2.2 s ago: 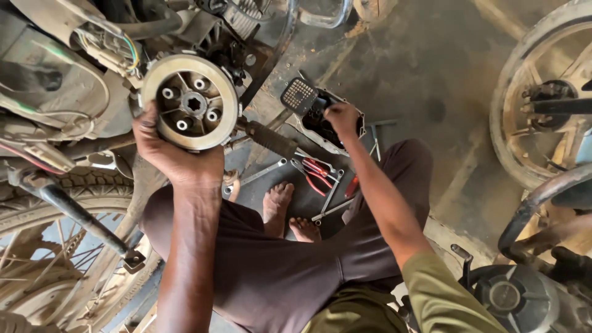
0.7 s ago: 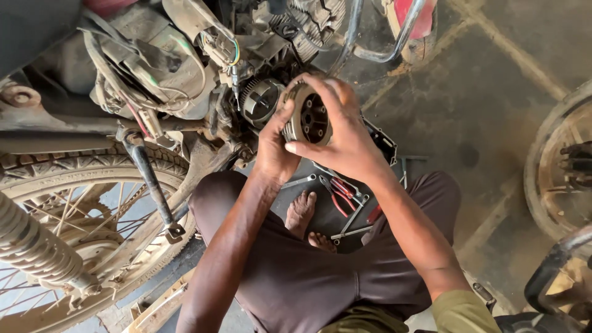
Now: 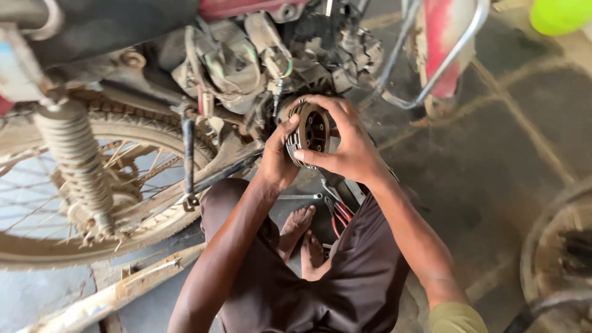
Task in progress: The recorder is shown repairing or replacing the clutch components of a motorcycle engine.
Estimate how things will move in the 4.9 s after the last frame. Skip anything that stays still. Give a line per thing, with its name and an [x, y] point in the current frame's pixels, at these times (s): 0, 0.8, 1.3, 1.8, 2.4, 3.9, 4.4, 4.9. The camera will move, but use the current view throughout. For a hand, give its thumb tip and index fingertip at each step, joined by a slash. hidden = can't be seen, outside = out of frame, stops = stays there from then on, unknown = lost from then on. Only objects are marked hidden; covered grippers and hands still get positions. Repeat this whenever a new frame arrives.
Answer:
silver splined clutch hub: [314, 132] [310, 137] [304, 140] [295, 144] [294, 140] [294, 144] [294, 141] [299, 142]
clutch pressure plate with stacked discs: [297, 135] [289, 142] [290, 148] [283, 149] stops
left hand: [294, 120]/[307, 101] [291, 116]/[298, 98] [302, 122]/[301, 99] [292, 119]/[297, 105] [290, 121]/[297, 105] [284, 125]/[295, 105] [277, 123]/[291, 100] [283, 123]/[298, 102]
right hand: [299, 155]/[310, 98] [305, 177]/[310, 99] [298, 182]/[310, 102] [293, 176]/[301, 105] [293, 173]/[300, 103] [300, 175]/[297, 109] [296, 176]/[300, 113] [312, 176]/[304, 106]

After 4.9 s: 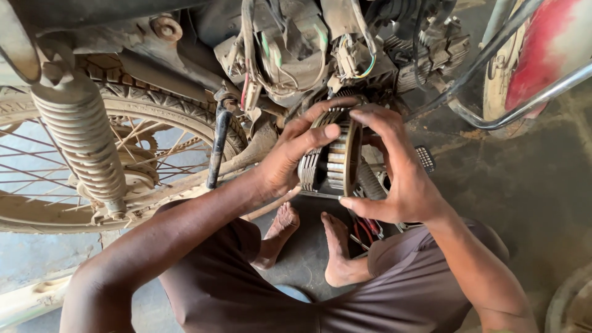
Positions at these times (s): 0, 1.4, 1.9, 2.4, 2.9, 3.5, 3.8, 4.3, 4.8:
silver splined clutch hub: [344, 155] [405, 127] [403, 128] [418, 114] [389, 147] [385, 169] [385, 169] [330, 155] [323, 158]
clutch pressure plate with stacked discs: [314, 155] [315, 123] [311, 122] [311, 120] [314, 115] [312, 116] stops
left hand: [332, 127]/[351, 101] [296, 86]/[338, 79] [286, 84]/[325, 87] [289, 82]/[329, 82] [289, 78]/[336, 73] [288, 78]/[336, 70] [288, 79]/[334, 70] [285, 78]/[331, 70] [283, 78]/[331, 71]
right hand: [348, 200]/[363, 112] [453, 109]/[388, 101] [456, 108]/[381, 99] [479, 94]/[406, 91] [417, 132]/[397, 131] [406, 159]/[406, 151] [411, 161]/[409, 153] [358, 162]/[351, 148] [336, 173]/[332, 152]

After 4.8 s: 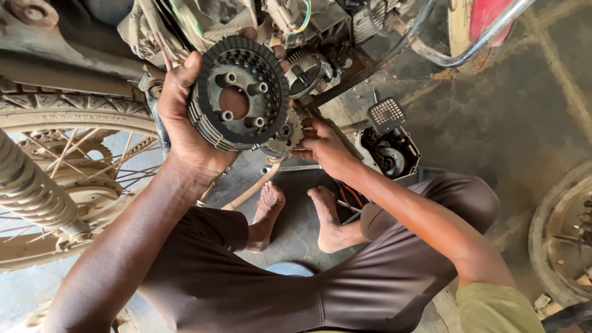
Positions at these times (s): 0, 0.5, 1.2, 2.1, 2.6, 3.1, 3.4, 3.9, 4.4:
silver splined clutch hub: [285, 131] [282, 137] [287, 129] [306, 125] [392, 106] [383, 109] stops
left hand: [189, 58]/[253, 36] [187, 61]/[249, 38] [192, 58]/[249, 46] [187, 57]/[250, 32] [197, 61]/[253, 42] [194, 63]/[254, 38] [195, 64]/[254, 39] [201, 63]/[257, 40] [203, 62]/[257, 44]
right hand: [302, 144]/[293, 123] [295, 150]/[290, 141] [289, 144]/[281, 137] [300, 149]/[312, 104] [381, 127]/[403, 84] [370, 130]/[400, 84] [369, 131]/[395, 82] [371, 128]/[397, 82] [371, 127]/[401, 82]

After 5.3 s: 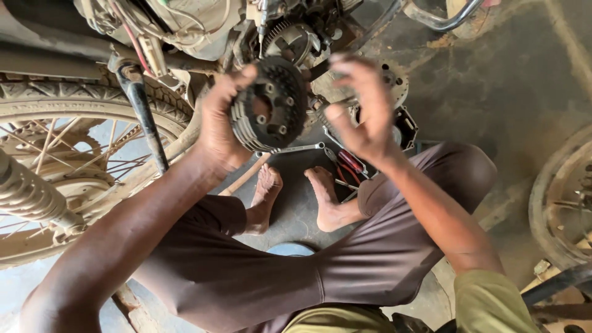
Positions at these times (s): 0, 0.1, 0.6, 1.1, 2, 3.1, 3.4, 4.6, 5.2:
clutch pressure plate with stacked discs: [268, 105] [278, 109] [277, 116] [272, 125] [270, 116] [261, 109] [259, 108] [242, 101] [264, 120]
dark clutch friction rings: hidden hidden [290, 115] [293, 124] [313, 84] [335, 95] [349, 74] [360, 39] [353, 39]
toothed steel clutch ring: hidden hidden hidden hidden [291, 129] [286, 141] [295, 133] [333, 75] [322, 66]
left hand: [247, 67]/[280, 62] [260, 81]/[290, 76] [262, 82]/[301, 79] [268, 86]/[295, 93] [245, 79]/[281, 79] [232, 72]/[265, 64] [239, 69]/[263, 75] [207, 54]/[266, 52] [238, 82]/[302, 70]
right hand: [331, 104]/[338, 67] [308, 109]/[317, 78] [319, 110]/[321, 85] [320, 117]/[324, 104] [344, 98]/[349, 68] [322, 117]/[330, 83] [331, 103]/[339, 74] [369, 67]/[382, 52] [369, 65]/[370, 50]

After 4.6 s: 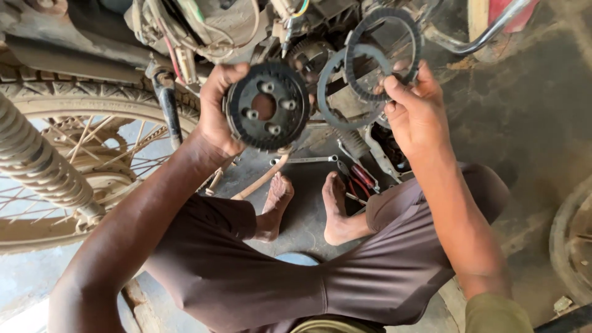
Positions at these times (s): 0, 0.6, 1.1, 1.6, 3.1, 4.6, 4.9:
clutch pressure plate with stacked discs: [267, 106] [286, 125] [281, 123] [285, 125] [287, 131] [277, 117] [276, 116]
dark clutch friction rings: [383, 55] [376, 55] [384, 56] [375, 66] [354, 87] [353, 106] [324, 126]
toothed steel clutch ring: [354, 87] [345, 78] [346, 76] [347, 80] [355, 95] hidden hidden
left hand: [240, 62]/[293, 63] [267, 89]/[326, 81] [258, 85]/[320, 80] [262, 85]/[323, 79] [264, 90]/[325, 91] [255, 78]/[307, 78] [256, 79]/[303, 77]
right hand: [390, 82]/[403, 68] [390, 80]/[392, 66] [427, 64]/[396, 75] [423, 64]/[395, 88] [390, 75]/[360, 85] [342, 121]/[348, 103] [328, 136]/[333, 141]

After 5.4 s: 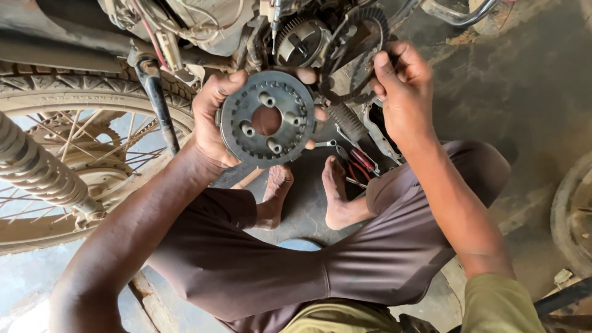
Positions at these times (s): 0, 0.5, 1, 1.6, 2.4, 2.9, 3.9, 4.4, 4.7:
clutch pressure plate with stacked discs: [267, 118] [265, 121] [277, 128] [277, 127] [290, 129] [269, 112] [287, 136] [268, 114] [273, 122]
dark clutch friction rings: [356, 56] [340, 73] [350, 80] [344, 83] [344, 84] [369, 82] [332, 88] [356, 70] [385, 58]
left hand: [236, 71]/[308, 77] [224, 71]/[305, 78] [242, 81]/[318, 87] [244, 81]/[320, 83] [266, 79]/[304, 100] [228, 57]/[295, 67] [281, 83]/[313, 107] [243, 67]/[296, 75] [247, 73]/[307, 80]
right hand: [380, 56]/[379, 59] [357, 70]/[356, 71] [349, 74]/[343, 77] [352, 72]/[356, 62] [322, 108]/[329, 99] [401, 67]/[400, 66] [316, 123]/[321, 109] [381, 85]/[391, 83] [423, 59]/[436, 57]

